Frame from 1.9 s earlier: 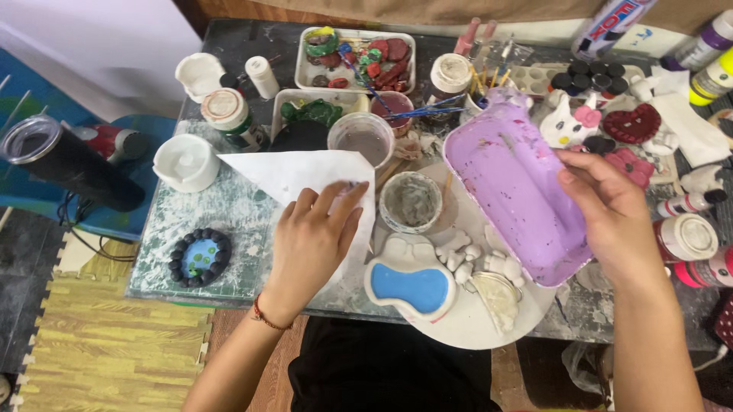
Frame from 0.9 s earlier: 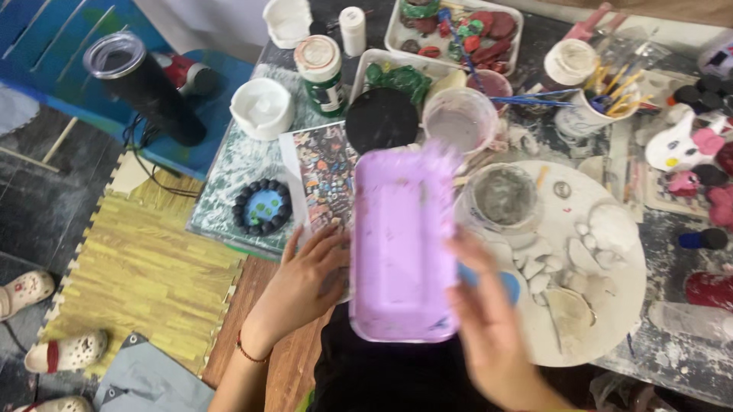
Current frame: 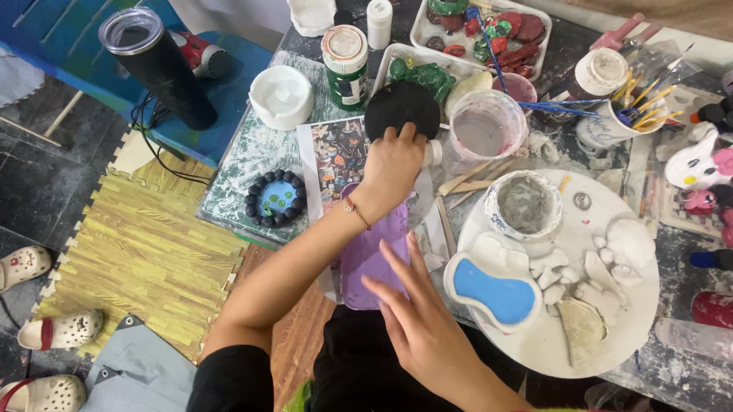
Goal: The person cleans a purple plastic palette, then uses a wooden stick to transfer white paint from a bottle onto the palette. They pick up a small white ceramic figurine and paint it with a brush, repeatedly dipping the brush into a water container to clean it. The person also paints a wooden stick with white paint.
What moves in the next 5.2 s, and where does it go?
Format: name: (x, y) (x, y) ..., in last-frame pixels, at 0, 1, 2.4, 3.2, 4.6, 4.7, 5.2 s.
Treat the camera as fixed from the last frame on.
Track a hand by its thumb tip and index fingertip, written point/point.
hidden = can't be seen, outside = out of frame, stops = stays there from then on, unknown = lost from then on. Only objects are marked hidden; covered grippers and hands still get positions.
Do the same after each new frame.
small white paint bottle: (424, 153) (508, 280) (620, 250) (523, 236) (416, 221) (420, 222) (430, 233)
white bottle cap: (435, 152) (509, 285) hidden (586, 224) stops
left hand: (409, 161)/(415, 143) (506, 293)/(525, 264) (599, 280)/(645, 244) (497, 261)/(544, 215) (420, 240)/(416, 205) (422, 241)/(418, 206) (426, 251)/(427, 214)
right hand: (382, 309)/(368, 277) (492, 293)/(533, 266) (618, 276)/(666, 227) (608, 352)/(630, 337) (449, 205)/(444, 203) (447, 201)/(445, 201) (447, 199)/(443, 193)

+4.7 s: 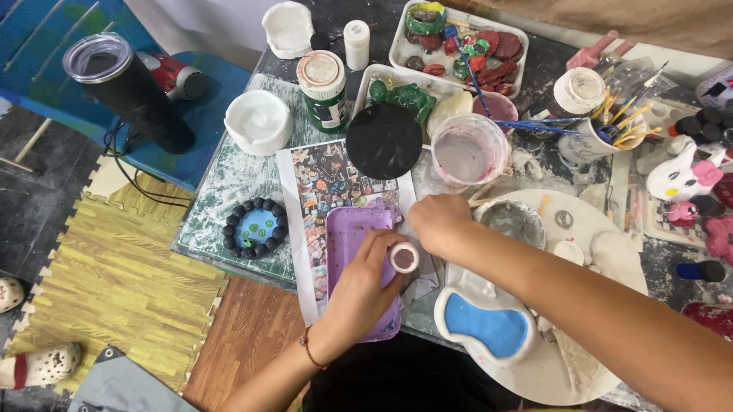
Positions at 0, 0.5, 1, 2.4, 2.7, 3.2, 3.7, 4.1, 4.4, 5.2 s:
small white paint bottle: (402, 257) (413, 267) (410, 266) (416, 262) (416, 262) (421, 261) (416, 268) (426, 271) stops
flat wooden sculpting stick: hidden hidden (467, 204) (491, 309) (501, 320) (539, 316) (505, 358) (447, 310) (440, 299) (458, 315)
left hand: (405, 275)/(400, 240) (409, 284)/(409, 247) (409, 282)/(408, 246) (422, 298)/(418, 292) (439, 308)/(417, 296) (420, 280)/(415, 243) (418, 283)/(411, 249) (426, 286)/(423, 254) (426, 287)/(425, 256) (429, 287)/(418, 260)
right hand: (430, 227)/(428, 226) (430, 225)/(426, 218) (429, 215)/(425, 218) (560, 331)/(564, 308) (559, 338)/(565, 314) (608, 345)/(602, 332) (533, 405)/(531, 377) (457, 339)/(461, 340) (450, 324)/(445, 312) (462, 328)/(474, 318)

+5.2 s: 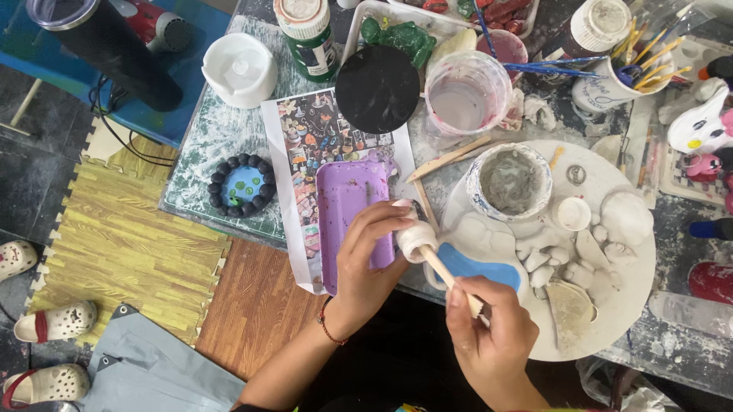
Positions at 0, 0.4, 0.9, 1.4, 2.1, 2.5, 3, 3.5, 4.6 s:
small white paint bottle: (413, 236) (405, 224) (342, 194) (307, 184) (312, 183) (313, 182) (315, 181) (304, 185) (320, 198)
flat wooden sculpting stick: (449, 278) (449, 274) (464, 297) (380, 278) (375, 281) (376, 277) (380, 270) (398, 268) (386, 300)
left hand: (420, 249)/(406, 220) (411, 239)/(392, 209) (354, 206)/(329, 181) (317, 193)/(303, 176) (323, 195)/(304, 173) (325, 194)/(304, 172) (326, 192)/(306, 170) (321, 193)/(293, 175) (333, 210)/(312, 186)
right hand: (454, 292)/(466, 281) (465, 301)/(484, 290) (513, 345)/(521, 332) (405, 313)/(403, 288) (403, 308)/(398, 289) (404, 308)/(399, 288) (409, 298)/(408, 279) (426, 296)/(417, 279) (400, 333)/(394, 305)

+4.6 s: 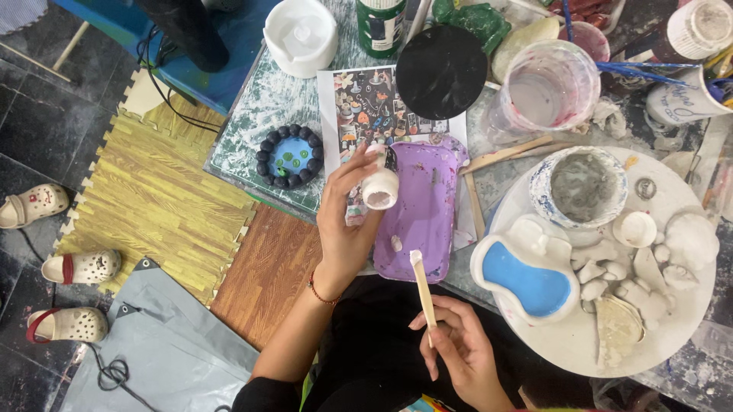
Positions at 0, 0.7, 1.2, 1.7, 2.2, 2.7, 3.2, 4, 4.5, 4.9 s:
small white paint bottle: (379, 183) (416, 197) (439, 216) (390, 205) (422, 221) (426, 201) (466, 230) (475, 257) (460, 274) (467, 260)
white bottle cap: (637, 229) (637, 229) (637, 229) (637, 229) (637, 229) (637, 229) (617, 236) (522, 275) (506, 294) (507, 263)
flat wooden sculpting stick: (424, 295) (565, 341) outside outside outside outside outside (702, 315) (674, 307) (541, 281)
left hand: (387, 197)/(374, 169) (420, 220)/(418, 178) (447, 240)/(461, 204) (424, 224)/(421, 203) (448, 249)/(450, 213) (446, 226)/(452, 188) (477, 258)/(497, 211) (484, 295)/(517, 239) (482, 301)/(495, 281) (491, 309)/(501, 251)
right hand: (436, 331)/(430, 301) (598, 364)/(601, 368) outside/(717, 388) outside (728, 379)/outside (661, 271)/(711, 253) (608, 259)/(663, 238) (532, 308)/(555, 261) (514, 330)/(528, 276) (506, 303)/(516, 245)

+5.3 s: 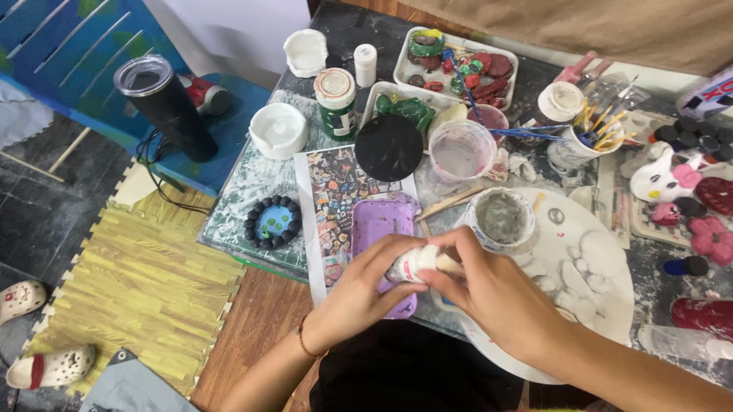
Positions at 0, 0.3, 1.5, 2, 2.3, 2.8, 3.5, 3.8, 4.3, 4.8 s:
small white paint bottle: (410, 265) (369, 199) (370, 166) stops
white bottle cap: (431, 260) (378, 191) (370, 161) stops
flat wooden sculpting stick: (450, 265) (478, 229) (573, 102) (636, 132) (558, 98) (607, 129) (646, 131) (645, 136) (614, 153) (679, 217)
blue flat paintbrush: (525, 134) (525, 134) (525, 134) (525, 134) (525, 134) (506, 132) (535, 125) (542, 124) (569, 137) (624, 177)
thin blue paintbrushes: (529, 128) (529, 128) (529, 128) (529, 128) (502, 118) (502, 80) (488, 73) (479, 82) (492, 89) (492, 89)
left hand: (423, 294)/(421, 244) (380, 219)/(362, 190) (464, 76)/(478, 56) (503, 107)/(517, 72) (524, 120)/(518, 108) (499, 92)/(491, 85) (480, 78)/(471, 77) (468, 89)/(457, 95) (460, 94)/(439, 88) (503, 150)/(506, 139)
right hand: (425, 277)/(438, 244) (436, 236)/(459, 215) (560, 110)/(572, 104) (544, 115)/(561, 110) (536, 106)/(550, 100) (539, 136)/(536, 135) (566, 135)/(579, 127) (566, 136)/(579, 133) (599, 154)/(603, 152) (658, 214)/(668, 211)

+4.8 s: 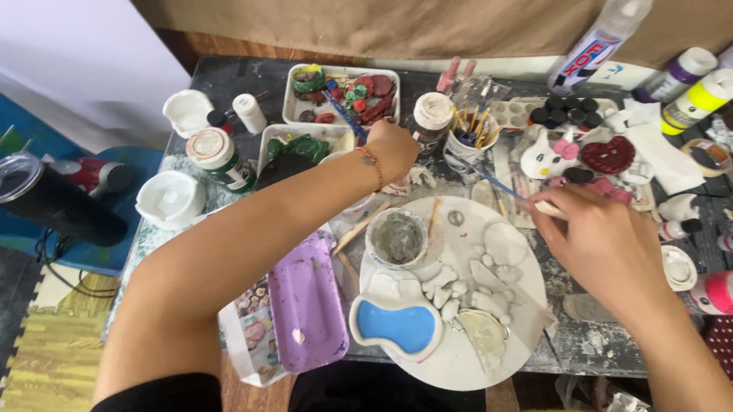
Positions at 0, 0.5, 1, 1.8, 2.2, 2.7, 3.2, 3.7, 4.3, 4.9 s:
flat wooden sculpting stick: (552, 211) (599, 277) (586, 299) (522, 407) outside outside outside outside outside (557, 408)
blue flat paintbrush: (496, 183) (523, 228) (553, 230) (474, 327) (470, 349) (479, 361) (493, 360) (485, 362) (504, 391) (503, 389)
crumpled paint-stained tissue: (400, 183) (434, 170) (487, 150) (453, 306) (445, 304) (452, 316) (454, 334) (461, 336) (463, 370) (471, 409)
left hand: (400, 170)/(402, 158) (403, 179)/(407, 172) (471, 159)/(467, 153) (454, 324)/(469, 280) (440, 310)/(450, 290) (454, 336)/(468, 303) (436, 322)/(465, 317) (436, 322)/(458, 314) (455, 360)/(464, 348) (461, 381)/(482, 382)
right hand: (533, 213)/(542, 207) (565, 276)/(564, 260) (558, 285)/(557, 276) (494, 381)/(495, 372) (487, 391)/(493, 376) (508, 404)/(511, 397) (513, 402)/(518, 396) (508, 407)/(511, 399) outside (526, 390)/(526, 377)

